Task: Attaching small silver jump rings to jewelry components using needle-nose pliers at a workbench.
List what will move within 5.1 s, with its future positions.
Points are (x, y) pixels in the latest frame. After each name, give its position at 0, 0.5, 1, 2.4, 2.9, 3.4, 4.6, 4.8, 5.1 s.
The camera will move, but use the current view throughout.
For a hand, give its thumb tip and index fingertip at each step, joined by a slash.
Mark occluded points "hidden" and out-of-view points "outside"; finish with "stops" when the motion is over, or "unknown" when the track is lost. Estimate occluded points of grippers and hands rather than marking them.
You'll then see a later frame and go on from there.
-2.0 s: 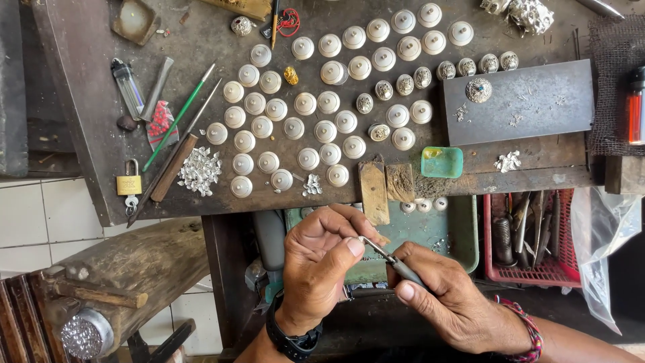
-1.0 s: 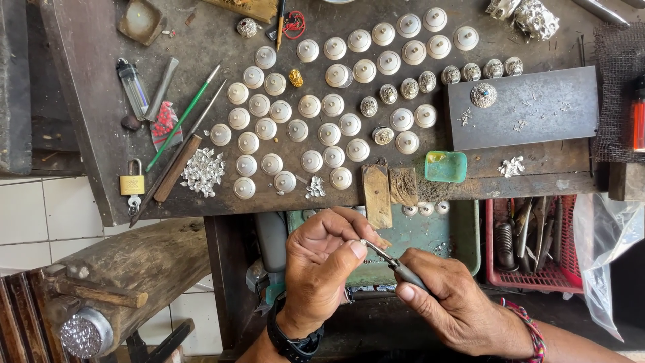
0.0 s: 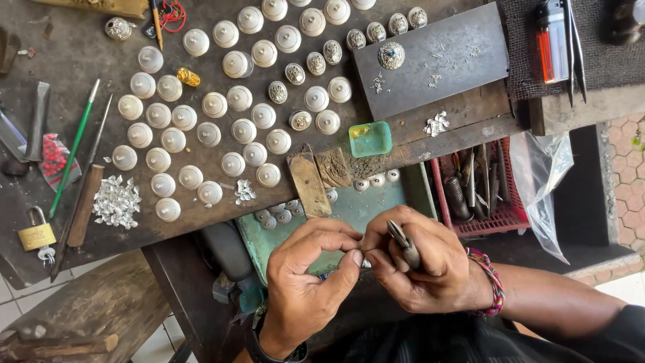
dark-handled needle-nose pliers: (405, 244) (404, 257) (330, 257) (382, 253) (405, 262) (405, 269) (551, 78) (631, 70) outside
tiny silver jewelry piece with jump ring: (364, 258) (356, 255) (281, 245) (302, 248) (355, 268) (361, 272) hidden hidden hidden
left hand: (357, 249)/(356, 251) (350, 251)/(351, 255) (274, 249)/(277, 250) (300, 249)/(303, 255) (347, 261)/(353, 261) (349, 257)/(361, 252) (395, 274)/(404, 269) (401, 278)/(407, 271) (407, 279)/(407, 280)
right hand: (373, 250)/(399, 253) (370, 256)/(407, 257) (336, 283)/(339, 288) (354, 275)/(385, 277) (362, 278)/(411, 291) (373, 283)/(414, 302) (498, 130)/(503, 134) (533, 120)/(560, 144) (549, 114)/(569, 138)

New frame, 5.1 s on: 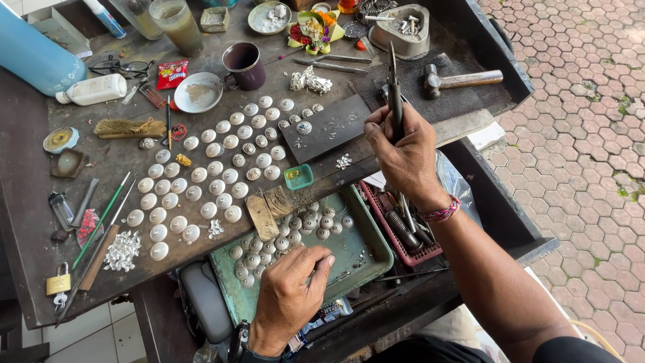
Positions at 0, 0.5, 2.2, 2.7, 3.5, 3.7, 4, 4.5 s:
dark-handled needle-nose pliers: (394, 91) (392, 108) hidden (312, 208) (313, 202) (311, 204) (286, 219) (271, 246)
tiny silver jewelry piece with jump ring: hidden hidden hidden (288, 223) (289, 226) (287, 228) (249, 228) (224, 228)
left hand: (329, 259)/(328, 258) (309, 247)/(311, 248) (98, 237)/(103, 234) (284, 232)/(277, 227) (284, 226)/(284, 226) (282, 228)/(282, 228) (249, 232)/(246, 230) (225, 232)/(220, 236)
right hand: (371, 126)/(380, 133) (362, 134)/(384, 145) (353, 178)/(357, 176) (294, 223)/(312, 217) (299, 224)/(302, 227) (297, 227)/(297, 228) (280, 230)/(289, 244) (269, 257)/(274, 270)

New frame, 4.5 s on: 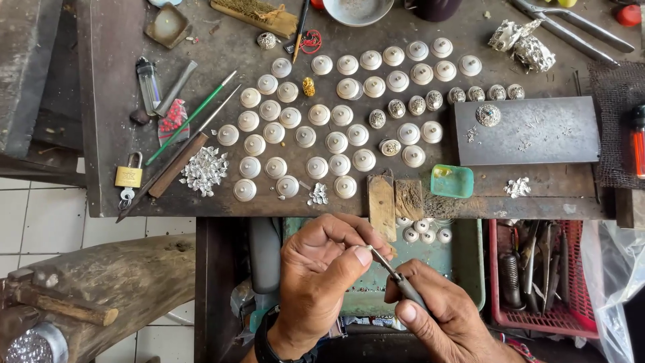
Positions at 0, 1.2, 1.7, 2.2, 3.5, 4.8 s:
dark-handled needle-nose pliers: (401, 281) (403, 281) (410, 282) (472, 291) (405, 282) (480, 308)
tiny silver jewelry piece with jump ring: (369, 248) (372, 247) (373, 247) (425, 274) (370, 251) (423, 280)
left hand: (367, 253)/(360, 257) (369, 251)/(364, 258) (368, 249)/(365, 254) (418, 277)/(419, 282) (366, 249)/(362, 255) (416, 276)/(417, 280)
right hand: (404, 306)/(388, 306) (401, 305)/(405, 309) (407, 307)/(411, 307) (433, 286)/(476, 285) (408, 307)/(396, 309) (430, 301)/(485, 318)

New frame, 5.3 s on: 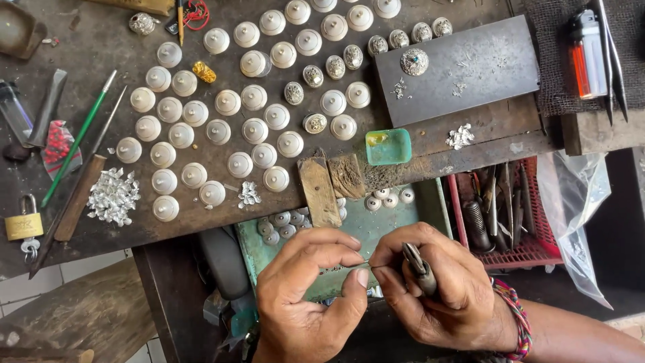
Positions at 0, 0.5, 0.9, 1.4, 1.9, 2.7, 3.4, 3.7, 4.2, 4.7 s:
dark-handled needle-nose pliers: (420, 270) (420, 257) (343, 272) (344, 271) (350, 269) (435, 289) (350, 275) (346, 276) (347, 273) (389, 270)
tiny silver jewelry piece with jump ring: (365, 264) (346, 267) (280, 259) (282, 259) (285, 258) (365, 279) (287, 261) (286, 262) (287, 261) (309, 265)
left hand: (360, 266)/(357, 261) (338, 263)/(339, 272) (275, 260)/(271, 263) (276, 258)/(274, 265) (280, 257)/(277, 263) (360, 277)/(361, 285) (277, 266)/(282, 264) (280, 268)/(279, 268) (281, 265)/(280, 266) (305, 261)/(307, 271)
right hand: (383, 271)/(414, 272) (365, 276)/(412, 289) (335, 304)/(339, 309) (337, 303)/(346, 307) (344, 301)/(359, 296) (383, 292)/(424, 290) (346, 309)/(348, 313) (341, 310)/(340, 309) (342, 307)/(348, 304) (359, 296)/(381, 297)

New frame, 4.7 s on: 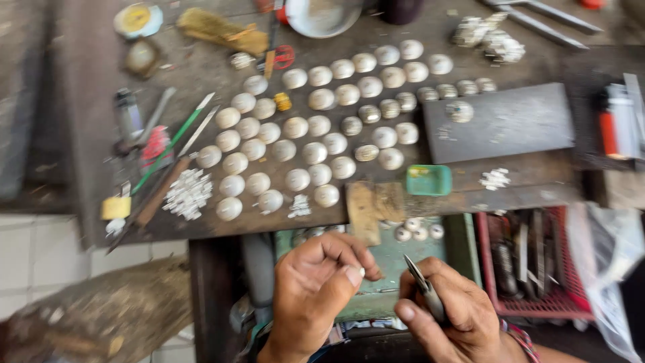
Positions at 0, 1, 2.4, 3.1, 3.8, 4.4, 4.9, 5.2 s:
dark-handled needle-nose pliers: (427, 290) (433, 299) (523, 11) outside stops
all-steel needle-nose pliers: (539, 17) (539, 17) hidden (496, 271) (473, 310) (469, 304) (495, 281) (475, 284)
tiny silver jewelry piece with jump ring: (362, 271) hidden hidden (401, 275) (419, 274) (423, 279) (428, 281) (415, 285)
left hand: (359, 267)/(359, 276) (404, 289)/(410, 287) (397, 291)/(402, 302) (391, 275)/(409, 274) (415, 280)/(419, 280) (416, 283)/(420, 289) (422, 284)/(424, 275) (407, 282)/(409, 281)
right hand: (402, 307)/(421, 312) (483, 316)/(485, 314) (539, 18)/(564, 30) (441, 280)/(487, 297) (434, 291)/(477, 306) (431, 297)/(476, 309) (446, 288)/(451, 281) (432, 304)/(476, 303)

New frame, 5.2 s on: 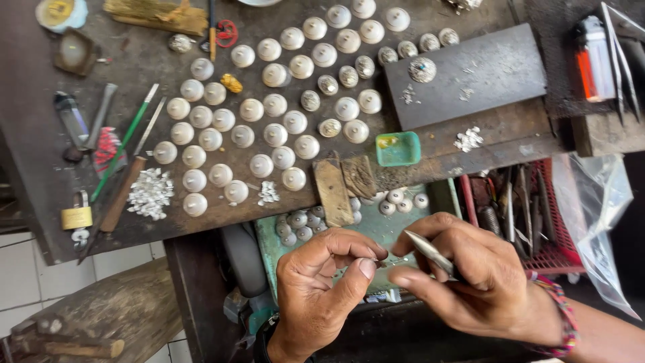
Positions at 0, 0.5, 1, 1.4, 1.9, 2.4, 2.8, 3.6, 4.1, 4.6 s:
all-steel needle-nose pliers: (435, 256) (380, 247) (379, 249) (380, 250) (382, 253) (381, 260) (420, 214) (502, 168) (496, 130) (477, 124)
tiny silver jewelry piece with jump ring: (379, 263) (330, 246) (331, 249) (330, 250) (333, 252) (335, 260) (303, 239) hidden hidden hidden
left hand: (369, 260)/(373, 260) (324, 247)/(330, 247) (326, 248)/(332, 249) (323, 249)/(333, 250) (327, 250)/(335, 253) (326, 255)/(334, 260) (318, 246)/(328, 240) (336, 248)/(343, 246) (337, 259)/(340, 254) (344, 261)/(346, 256)
right hand: (396, 280)/(440, 275) (402, 263)/(412, 257) (401, 265)/(409, 253) (401, 265)/(415, 255) (405, 268)/(417, 259) (405, 273)/(422, 267) (444, 238)/(459, 246) (518, 195)/(543, 213) (499, 149)/(519, 159) (497, 152)/(509, 152)

